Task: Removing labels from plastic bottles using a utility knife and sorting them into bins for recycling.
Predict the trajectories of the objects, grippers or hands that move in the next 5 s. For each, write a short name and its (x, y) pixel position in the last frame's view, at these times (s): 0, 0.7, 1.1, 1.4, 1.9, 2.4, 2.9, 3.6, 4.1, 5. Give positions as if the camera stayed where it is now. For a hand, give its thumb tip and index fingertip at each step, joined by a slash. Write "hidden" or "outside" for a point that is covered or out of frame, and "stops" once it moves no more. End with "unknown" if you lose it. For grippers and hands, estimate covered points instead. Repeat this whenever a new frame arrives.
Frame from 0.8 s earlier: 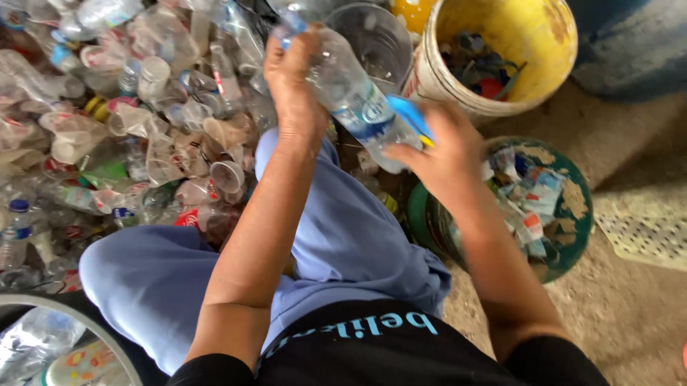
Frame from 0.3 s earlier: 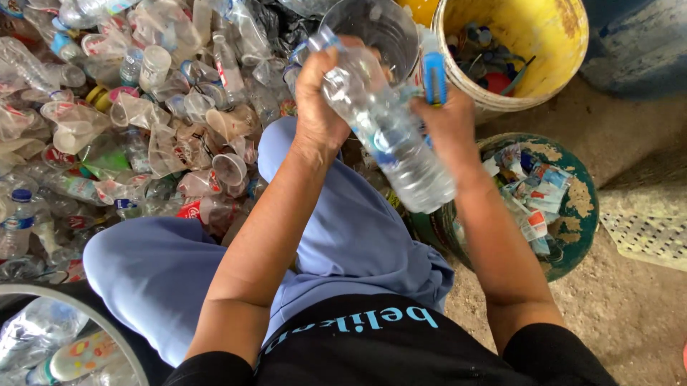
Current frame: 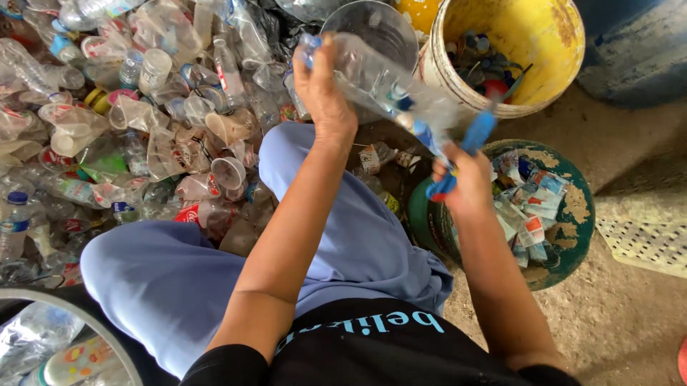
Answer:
clear plastic water bottle: (381, 86) (354, 78) (421, 122) (471, 146) (484, 158) (481, 143) (471, 131) (458, 138) (447, 128) (32, 330)
blue utility knife: (470, 142) (520, 210) (464, 141) (502, 156) (521, 172) (498, 181) (478, 178) (502, 151) (476, 170) (94, 227)
blue and white bottle label: (427, 137) (537, 194) hidden hidden hidden hidden hidden hidden hidden hidden
left hand: (326, 48)/(326, 45) (287, 29)/(294, 31) (404, 70)/(395, 75) (479, 113)/(466, 105) (493, 120)/(476, 115) (453, 96)/(445, 90) (434, 93)/(427, 84) (418, 97)/(410, 98) (398, 89)/(399, 86) outside
right hand: (451, 147)/(453, 146) (509, 215)/(532, 208) (436, 154)/(463, 135) (488, 158)/(498, 162) (498, 168)/(508, 173) (490, 193)/(518, 169) (472, 197)/(500, 166) (504, 167)/(520, 140) (475, 186)/(495, 152) (75, 253)/(83, 232)

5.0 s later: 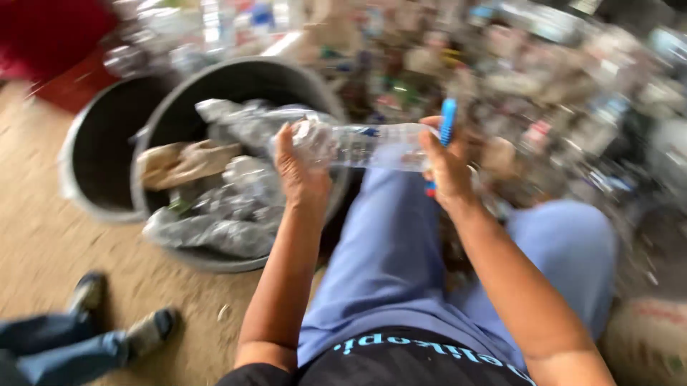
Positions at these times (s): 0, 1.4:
blue utility knife: (445, 127) (179, 158)
left hand: (290, 124)/(296, 129) (256, 240)/(256, 201)
right hand: (425, 130)/(429, 122) (205, 172)/(208, 152)

